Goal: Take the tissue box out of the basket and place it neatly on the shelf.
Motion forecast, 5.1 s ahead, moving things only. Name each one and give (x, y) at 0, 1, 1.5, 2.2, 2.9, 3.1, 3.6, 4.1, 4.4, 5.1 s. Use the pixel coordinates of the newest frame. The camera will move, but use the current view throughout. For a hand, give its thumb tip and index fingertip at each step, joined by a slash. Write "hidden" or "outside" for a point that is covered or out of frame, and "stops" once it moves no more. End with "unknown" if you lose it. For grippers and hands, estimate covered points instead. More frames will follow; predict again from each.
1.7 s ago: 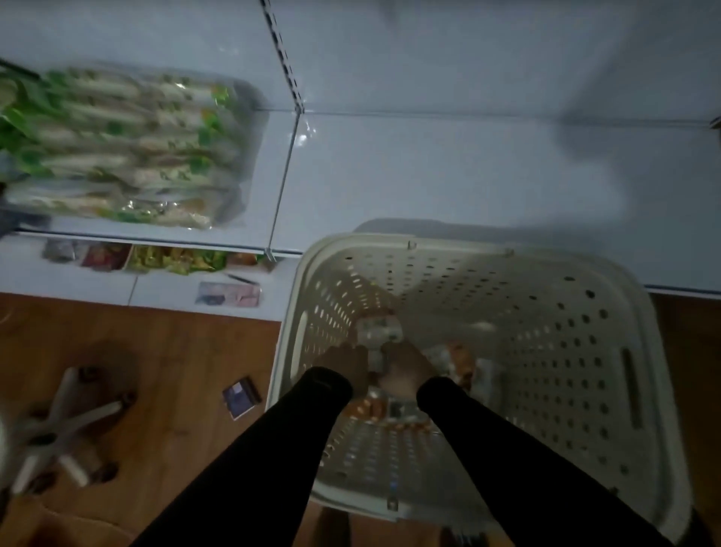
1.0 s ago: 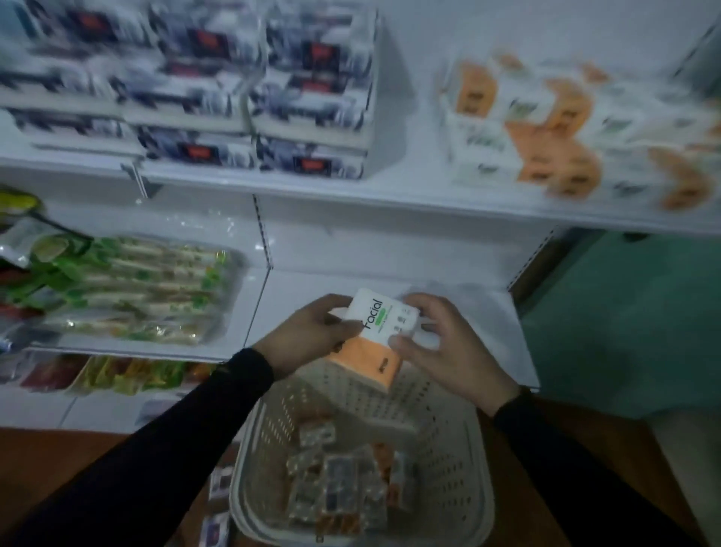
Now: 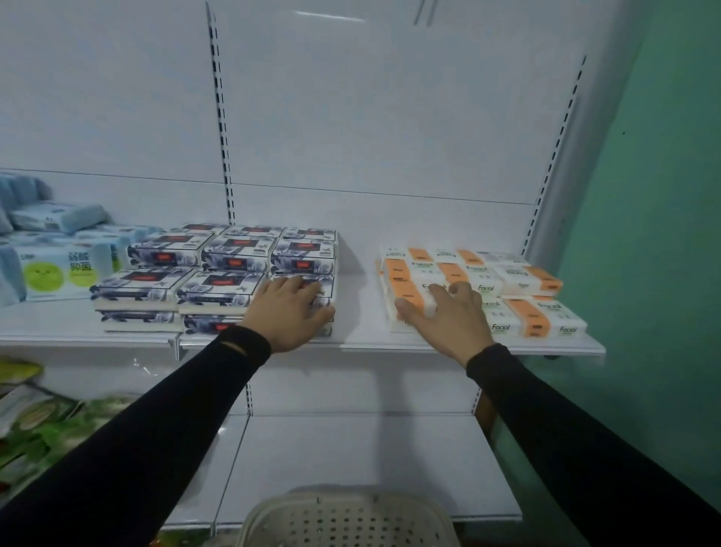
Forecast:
white and orange tissue pack: outside outside outside outside (370, 533) (376, 474) (436, 390) (528, 305) (503, 301) (487, 299)
left hand: (332, 307)/(317, 290) (332, 303)/(317, 289) (349, 419)/(341, 386) outside outside/(365, 527) (362, 472)/(357, 455) (409, 363)/(414, 364) (448, 290)/(431, 264) (457, 305)/(436, 285) (455, 304)/(428, 284)
right hand: (401, 302)/(431, 291) (393, 320)/(402, 286) (395, 455)/(394, 415) outside (370, 510)/(368, 522) (398, 464)/(388, 446) (441, 424)/(437, 353) (526, 326)/(533, 286) (505, 318)/(506, 282) (488, 316)/(489, 284)

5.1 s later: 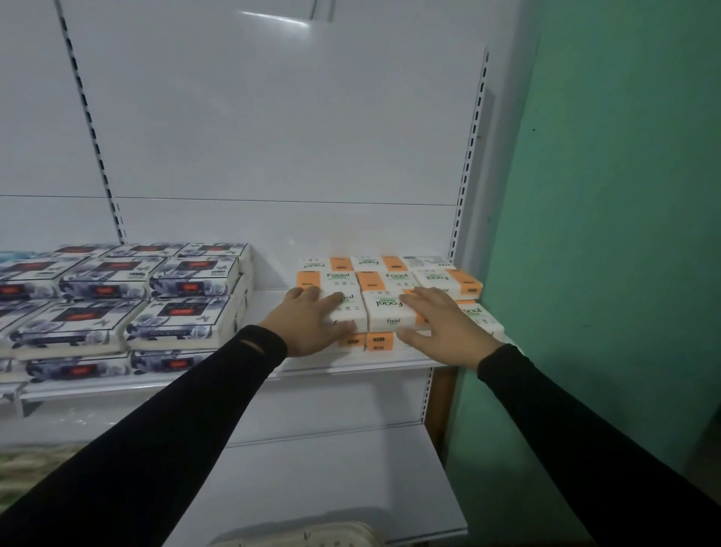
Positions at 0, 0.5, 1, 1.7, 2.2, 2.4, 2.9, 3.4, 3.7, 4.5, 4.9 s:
white and orange tissue pack: outside outside outside outside (306, 542) (332, 467) (481, 323) (464, 306) stops
left hand: (355, 321)/(339, 298) (316, 357)/(311, 325) outside outside (292, 528)/(295, 515) (320, 447)/(326, 439) (377, 294)/(358, 273) (380, 309)/(353, 292) stops
right hand: (397, 329)/(402, 293) (372, 431)/(369, 406) outside outside (324, 534)/(327, 503) (327, 540)/(337, 443) (473, 352)/(493, 306) (449, 306)/(469, 299) (461, 305)/(466, 294) (482, 306)/(484, 296) (482, 298)/(481, 295)

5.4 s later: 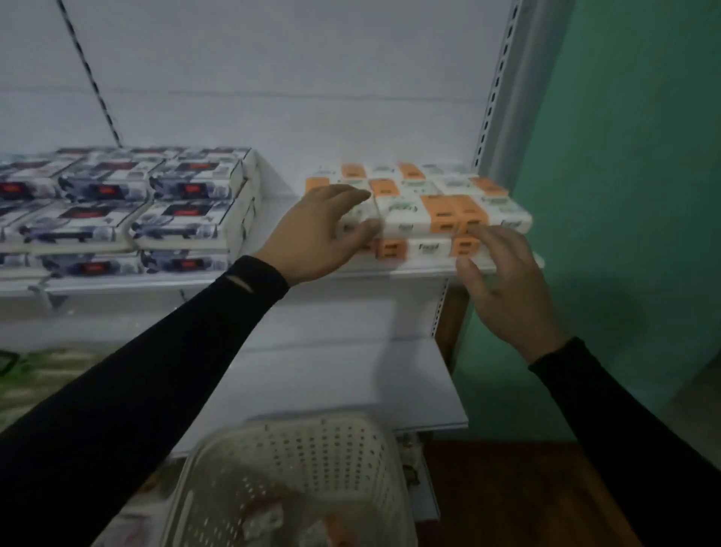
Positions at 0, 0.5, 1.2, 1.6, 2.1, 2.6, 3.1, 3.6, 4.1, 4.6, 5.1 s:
white and orange tissue pack: (263, 520) (263, 520) (265, 526) (276, 507) (289, 345) (392, 203) (449, 162) stops
left hand: (376, 223)/(366, 197) (273, 441)/(276, 420) (264, 535)/(257, 518) (256, 479)/(258, 468) (259, 321)/(269, 319) (350, 166)/(358, 185) (370, 200)/(352, 209) (370, 198)/(354, 201) (369, 199)/(353, 201) (371, 201)/(355, 199) (355, 182)/(351, 167)
right hand: (464, 261)/(468, 234) (321, 452)/(323, 427) (269, 509)/(275, 523) (283, 492)/(281, 487) (296, 307)/(311, 287) (373, 238)/(399, 186) (432, 163)/(457, 149) (439, 152)/(452, 146) (433, 166)/(445, 154) (425, 168)/(442, 160) (426, 154)/(437, 134)

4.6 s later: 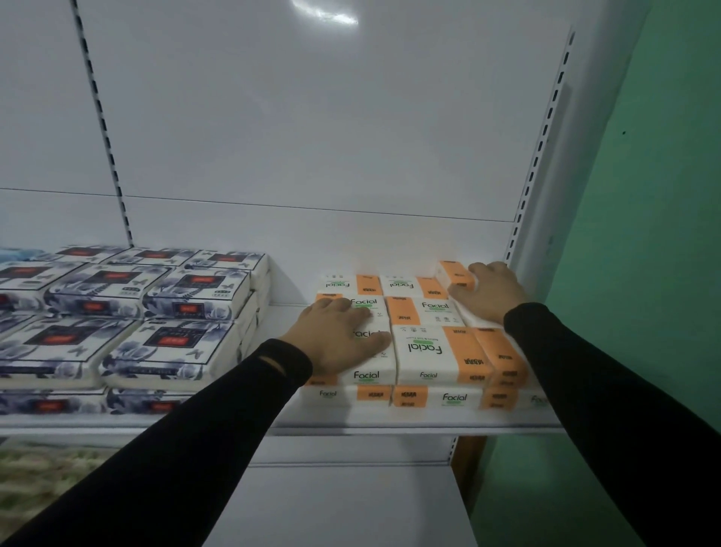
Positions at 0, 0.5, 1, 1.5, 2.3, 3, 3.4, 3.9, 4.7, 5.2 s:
white and orange tissue pack: outside outside outside outside outside outside (321, 518) (422, 301) (407, 279) (408, 275)
left hand: (391, 334)/(371, 320) (374, 324)/(369, 297) outside outside outside outside (296, 456)/(312, 471) (364, 356)/(353, 312) (369, 355)/(357, 323) (369, 354)/(356, 323)
right hand: (450, 285)/(468, 273) (456, 287)/(467, 261) outside outside outside outside outside/(326, 483) (409, 302)/(436, 280) (388, 292)/(401, 274) (383, 274)/(397, 277)

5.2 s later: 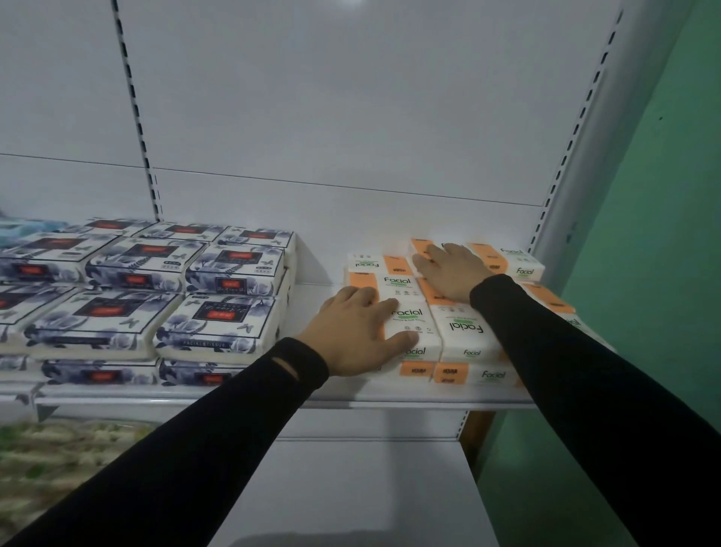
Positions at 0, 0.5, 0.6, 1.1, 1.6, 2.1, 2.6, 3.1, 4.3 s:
white and orange tissue pack: outside outside outside outside outside outside (338, 540) (472, 307) (379, 252)
left hand: (415, 332)/(395, 302) (387, 359)/(384, 322) (361, 403)/(367, 367) outside outside outside (308, 495)/(306, 501) (401, 351)/(376, 320) (400, 336)/(378, 303)
right hand: (418, 254)/(425, 258) (446, 306)/(446, 275) (444, 377)/(440, 338) outside outside outside outside/(347, 510) (458, 337)/(489, 287) (361, 266)/(363, 251)

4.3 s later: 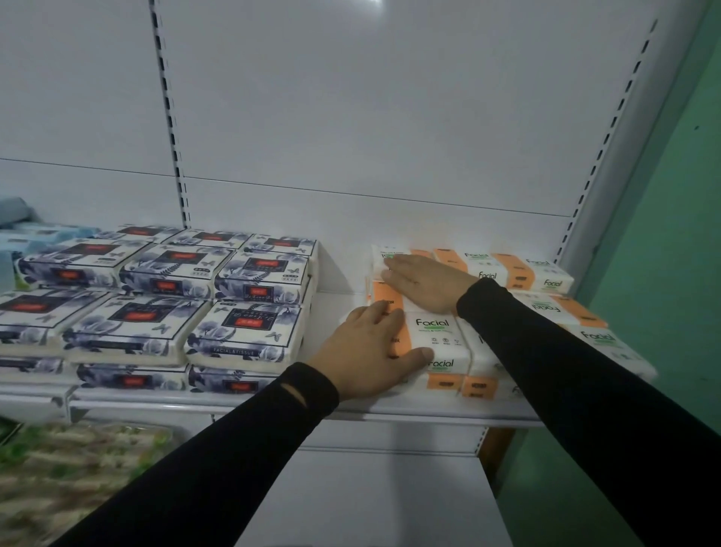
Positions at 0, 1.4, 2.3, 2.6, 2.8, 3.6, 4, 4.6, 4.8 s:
white and orange tissue pack: outside outside outside outside outside (572, 330) (549, 299) (560, 299) (556, 295)
left hand: (429, 348)/(404, 313) outside outside outside outside (458, 349)/(429, 299) (476, 345)/(432, 317) (469, 351)/(434, 308) (468, 352)/(434, 308)
right hand: (386, 276)/(387, 260) outside outside outside outside (570, 356)/(570, 302) (572, 314)/(553, 283) (543, 317)/(542, 286) (536, 306)/(537, 281)

